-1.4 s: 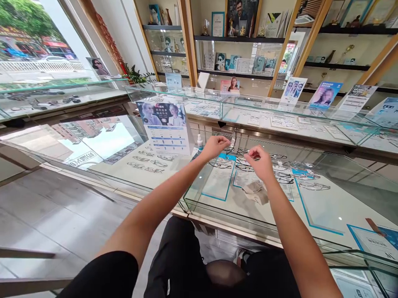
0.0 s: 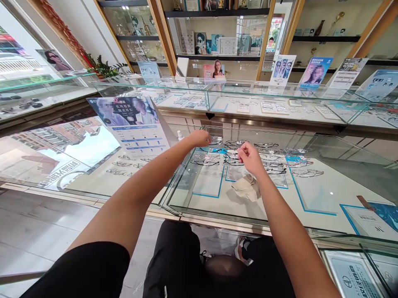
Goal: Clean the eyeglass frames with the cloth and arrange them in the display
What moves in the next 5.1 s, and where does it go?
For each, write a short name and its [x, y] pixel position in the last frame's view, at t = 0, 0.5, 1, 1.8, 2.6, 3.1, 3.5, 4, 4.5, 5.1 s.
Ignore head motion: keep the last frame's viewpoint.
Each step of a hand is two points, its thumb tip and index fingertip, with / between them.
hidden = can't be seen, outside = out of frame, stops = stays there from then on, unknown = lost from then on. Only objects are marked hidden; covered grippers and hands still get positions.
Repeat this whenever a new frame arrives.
black-rimmed eyeglasses: hidden hidden [221, 134] [237, 145] [240, 146] [244, 146] [237, 147] [236, 146] [242, 141] [247, 143]
left hand: [207, 145]/[209, 144] [209, 141]/[210, 141] [221, 133]/[219, 135] [236, 146]/[234, 149] [235, 147]/[232, 150] [237, 148]/[234, 150] [227, 139]/[225, 142] [227, 140]/[226, 142] [236, 148]/[235, 148] [208, 134]/[205, 133]
right hand: [236, 148]/[242, 153] [233, 149]/[237, 154] [243, 143]/[245, 154] [239, 145]/[241, 150] [252, 141]/[257, 139] [243, 148]/[244, 147] [249, 146]/[252, 147] [244, 146]/[249, 141] [232, 151]/[231, 145] [237, 147]/[236, 147]

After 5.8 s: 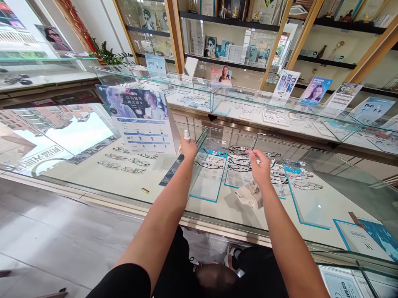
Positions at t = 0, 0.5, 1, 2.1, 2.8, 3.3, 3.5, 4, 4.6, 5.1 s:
black-rimmed eyeglasses: [255, 149] [257, 145] [246, 152] [259, 147] [259, 147] [266, 145] [266, 145] [266, 145] [265, 145] [254, 149]
small spray bottle: [187, 138] [222, 145] [232, 151] [190, 134] [186, 139] [188, 141] stops
beige cleaning cloth: [249, 195] [249, 195] [249, 195] [249, 195] [249, 195] [249, 195] [251, 193] [249, 184] [241, 162] [234, 150]
left hand: [194, 139]/[189, 137] [217, 128]/[226, 150] [235, 142]/[234, 153] [196, 135]/[194, 134] [191, 140]/[187, 136] [236, 156]/[237, 156] [242, 199]/[241, 189] [248, 172]/[242, 172] [242, 159]/[245, 155] [233, 144]/[230, 141]
right hand: [251, 152]/[246, 154] [256, 150]/[249, 153] [243, 156]/[238, 161] [259, 149]/[254, 152] [258, 149]/[253, 152] [265, 146]/[259, 149] [266, 145]/[258, 149] [266, 145]/[259, 149] [265, 146]/[259, 150] [254, 151]/[249, 155]

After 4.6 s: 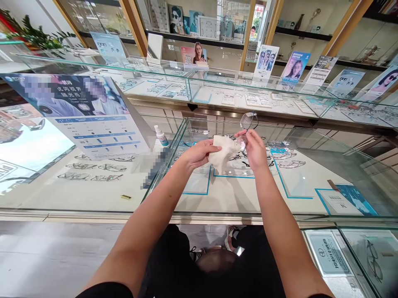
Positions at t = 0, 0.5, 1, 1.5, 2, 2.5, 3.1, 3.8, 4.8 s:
black-rimmed eyeglasses: [246, 130] [235, 136] [229, 141] [223, 144] stops
beige cleaning cloth: [224, 152] [215, 140] [221, 131] [217, 136] [218, 140] [217, 138] [218, 135] [217, 135] [216, 139]
left hand: [224, 149]/[227, 144] [212, 133]/[209, 130] [218, 140]/[217, 143] [222, 137]/[213, 132] [219, 133]/[218, 145] [221, 139]/[219, 142] [221, 138]/[221, 134] [222, 139]/[220, 136] [218, 135]/[219, 141]
right hand: [245, 131]/[241, 136] [235, 138]/[231, 144] [225, 143]/[221, 149] [219, 147]/[218, 155] [218, 148]/[216, 156] [218, 148]/[215, 156] [222, 147]/[217, 153] [222, 147]/[218, 153] [221, 147]/[216, 156]

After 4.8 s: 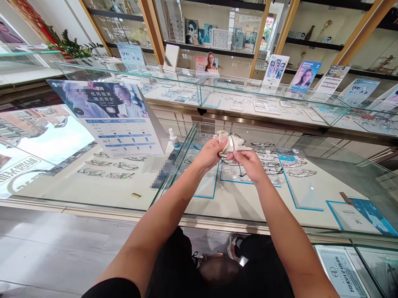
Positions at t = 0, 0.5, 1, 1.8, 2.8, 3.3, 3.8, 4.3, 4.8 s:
black-rimmed eyeglasses: [234, 150] [234, 150] [231, 151] [257, 136] [249, 142] [248, 143] [246, 143] stops
beige cleaning cloth: [229, 143] [230, 143] [231, 145] [234, 145] [239, 154] stops
left hand: [230, 140]/[231, 145] [229, 137]/[229, 145] [229, 136]/[229, 145] [232, 138]/[235, 145] [243, 147]/[237, 158] [242, 148]/[240, 156] [242, 148]/[243, 151] [242, 149]/[241, 150] [244, 153]/[246, 148]
right hand: [232, 152]/[227, 160] [232, 151]/[227, 160] [229, 153]/[224, 163] [259, 139]/[249, 146] [248, 142]/[244, 147] [246, 143]/[243, 148] [244, 146]/[242, 150] [241, 147]/[239, 150] [244, 144]/[241, 149]

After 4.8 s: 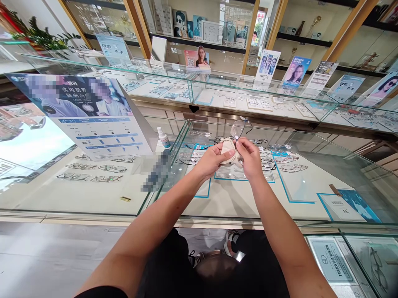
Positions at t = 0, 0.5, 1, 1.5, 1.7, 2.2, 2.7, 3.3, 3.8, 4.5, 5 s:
black-rimmed eyeglasses: [238, 138] [240, 137] [237, 139] [240, 136] [245, 137] [247, 138] [245, 137] [238, 137] [236, 138] stops
beige cleaning cloth: [229, 151] [233, 153] [229, 152] [232, 153] [235, 155] [237, 156] [236, 154] [232, 152] [232, 155] [229, 156] [229, 154]
left hand: [236, 151]/[238, 146] [240, 161]/[237, 154] [236, 149]/[236, 150] [243, 161]/[239, 151] [244, 162]/[241, 152] [246, 163]/[240, 156] [244, 160]/[238, 154] [238, 150]/[236, 150] [240, 154]/[236, 153] [229, 142]/[229, 154] [232, 144]/[231, 153]
right hand: [236, 142]/[234, 147] [241, 138]/[236, 143] [234, 142]/[234, 149] [236, 145]/[237, 140] [237, 148]/[232, 136] [239, 151]/[233, 141] [236, 146]/[237, 144] [236, 141]/[235, 145] [236, 142]/[237, 146] [233, 144]/[234, 148] [233, 144]/[233, 148]

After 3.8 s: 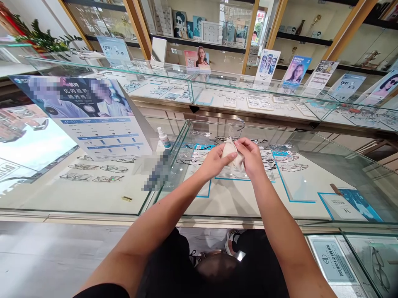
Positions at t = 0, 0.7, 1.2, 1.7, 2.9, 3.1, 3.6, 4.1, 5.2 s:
black-rimmed eyeglasses: [236, 137] [233, 140] [234, 139] [235, 138] [256, 131] [251, 134] [235, 149] [230, 145] [240, 69]
beige cleaning cloth: [231, 155] [228, 155] [228, 154] [229, 153] [242, 192] [237, 194] stops
left hand: [239, 153]/[235, 153] [229, 142]/[228, 153] [231, 144]/[230, 152] [234, 148]/[232, 153] [252, 187]/[251, 188] [242, 170]/[241, 175] [236, 161]/[227, 131] [231, 151]/[220, 131] [230, 81]/[200, 46]
right hand: [235, 141]/[236, 145] [232, 143]/[233, 147] [232, 143]/[232, 147] [233, 142]/[233, 146] [259, 132]/[256, 136] [256, 135]/[252, 141] [245, 153]/[245, 159] [263, 135]/[244, 145] [262, 91]/[280, 69]

